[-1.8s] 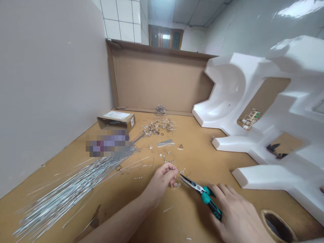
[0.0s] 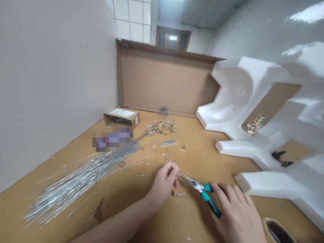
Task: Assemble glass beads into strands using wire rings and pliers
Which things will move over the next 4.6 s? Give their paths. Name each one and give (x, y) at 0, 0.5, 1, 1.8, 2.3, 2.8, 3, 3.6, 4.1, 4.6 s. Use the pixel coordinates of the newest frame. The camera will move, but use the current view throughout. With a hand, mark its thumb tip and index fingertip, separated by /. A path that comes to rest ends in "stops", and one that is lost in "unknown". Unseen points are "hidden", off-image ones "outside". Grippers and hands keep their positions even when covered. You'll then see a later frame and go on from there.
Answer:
green-handled needle-nose pliers: (204, 190) (200, 191) (199, 195) (204, 192) (205, 193) (208, 193) (206, 194) (204, 198) (206, 197) (204, 185)
wire ring with glass beads: (178, 188) (177, 188) (178, 187) (183, 190) (183, 191) (184, 192) (185, 191) (185, 192) (184, 191) (187, 196)
right hand: (213, 200)/(210, 186) (208, 202)/(206, 187) (205, 207)/(204, 191) (210, 202)/(207, 187) (213, 204)/(208, 187) (219, 204)/(210, 188) (216, 205)/(209, 187) (214, 211)/(208, 193) (219, 211)/(208, 191) (208, 191)/(208, 181)

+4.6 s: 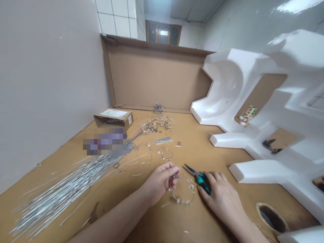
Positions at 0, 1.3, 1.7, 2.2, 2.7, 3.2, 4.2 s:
green-handled needle-nose pliers: (199, 178) (208, 175) stops
wire ring with glass beads: (182, 191) (179, 183) (179, 184) (181, 183) (183, 182) (183, 175) (173, 180)
right hand: (204, 184)/(204, 175) (182, 168)/(177, 172) (181, 173)/(177, 176) (181, 172)/(177, 177) (182, 170)/(179, 175) (189, 161)/(183, 164) (183, 171)/(178, 171)

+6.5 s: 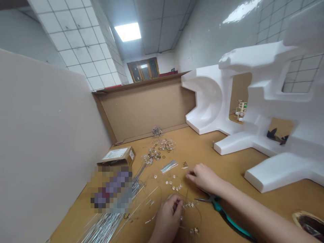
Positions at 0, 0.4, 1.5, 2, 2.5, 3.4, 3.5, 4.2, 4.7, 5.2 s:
green-handled needle-nose pliers: (217, 203) (217, 203) (217, 203) (217, 203) (217, 203) (217, 203) (217, 203) (219, 201) (227, 206) (221, 207)
wire ring with glass beads: (191, 217) (192, 221) (192, 223) (194, 227) (194, 221) (195, 227) (195, 228) (192, 224) (192, 227) (192, 228)
left hand: (182, 200)/(186, 207) (181, 203)/(185, 208) (182, 190)/(186, 191) (187, 192)/(187, 196) (188, 199)/(186, 203) (195, 207)/(192, 210) (195, 206)/(192, 209) (190, 202)/(186, 205) (189, 207)/(187, 210) (189, 207)/(187, 210)

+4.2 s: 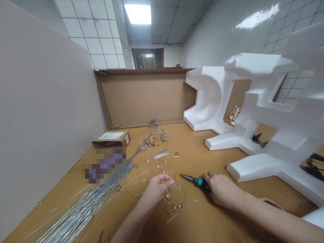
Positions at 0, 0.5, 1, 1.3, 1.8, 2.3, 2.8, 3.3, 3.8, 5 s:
green-handled needle-nose pliers: (201, 182) (208, 182) (203, 181) (203, 181) (205, 187) (212, 180) (201, 186) (198, 185) (198, 186) (208, 182)
left hand: (177, 180)/(172, 183) (176, 183)/(173, 186) (176, 183)/(174, 186) (176, 184)/(174, 187) (180, 185)/(178, 189) (178, 186)/(174, 190) (175, 182)/(172, 188) (175, 182)/(172, 189) (176, 182)/(172, 188) (179, 188)/(179, 194)
right hand: (213, 191)/(204, 183) (214, 176)/(209, 174) (209, 173)/(204, 173) (209, 172)/(204, 173) (221, 185)/(214, 185) (229, 183)/(219, 182) (212, 179)/(203, 177) (208, 178)/(200, 176) (209, 181)/(201, 180) (204, 182)/(201, 176)

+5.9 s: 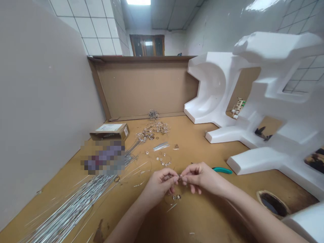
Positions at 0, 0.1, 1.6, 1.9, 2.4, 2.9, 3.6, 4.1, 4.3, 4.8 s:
wire ring with glass beads: (176, 190) (176, 190) (173, 187) (174, 189) (174, 188) (171, 186) (172, 176) (170, 175) (171, 175) (173, 180)
left hand: (180, 177)/(179, 180) (177, 175)/(176, 178) (171, 168)/(170, 173) (173, 170)/(172, 175) (171, 169)/(175, 164) (170, 166)/(170, 167) (163, 159)/(162, 161) (161, 158)/(161, 160) (163, 159)/(163, 160) (167, 163)/(166, 166)
right hand: (181, 177)/(182, 182) (181, 174)/(182, 178) (179, 173)/(180, 178) (180, 176)/(179, 181) (182, 171)/(180, 176) (178, 175)/(176, 175) (180, 174)/(177, 176) (176, 174)/(174, 178) (178, 170)/(176, 175) (179, 168)/(175, 172)

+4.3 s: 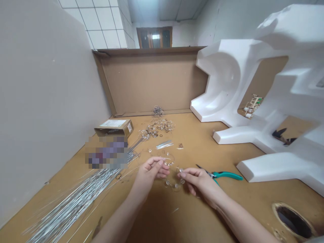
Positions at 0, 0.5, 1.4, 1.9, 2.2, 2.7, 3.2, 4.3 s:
green-handled needle-nose pliers: (215, 176) (215, 176) (215, 176) (215, 176) (215, 176) (215, 176) (215, 180) (205, 188)
wire ring with glass beads: (174, 178) (176, 183) (181, 190) (176, 189) (174, 189) (173, 190) (173, 194) (172, 198)
left hand: (165, 160)/(165, 161) (169, 165)/(168, 168) (174, 175)/(176, 178) (173, 169)/(173, 176) (172, 167)/(173, 175) (171, 166)/(173, 175) (171, 167)/(173, 176) (174, 169)/(174, 177)
right hand: (181, 173)/(179, 178) (182, 171)/(178, 174) (182, 179)/(180, 183) (181, 179)/(176, 180) (180, 182)/(174, 182) (179, 184)/(174, 185) (227, 198)/(215, 171) (224, 197)/(214, 190)

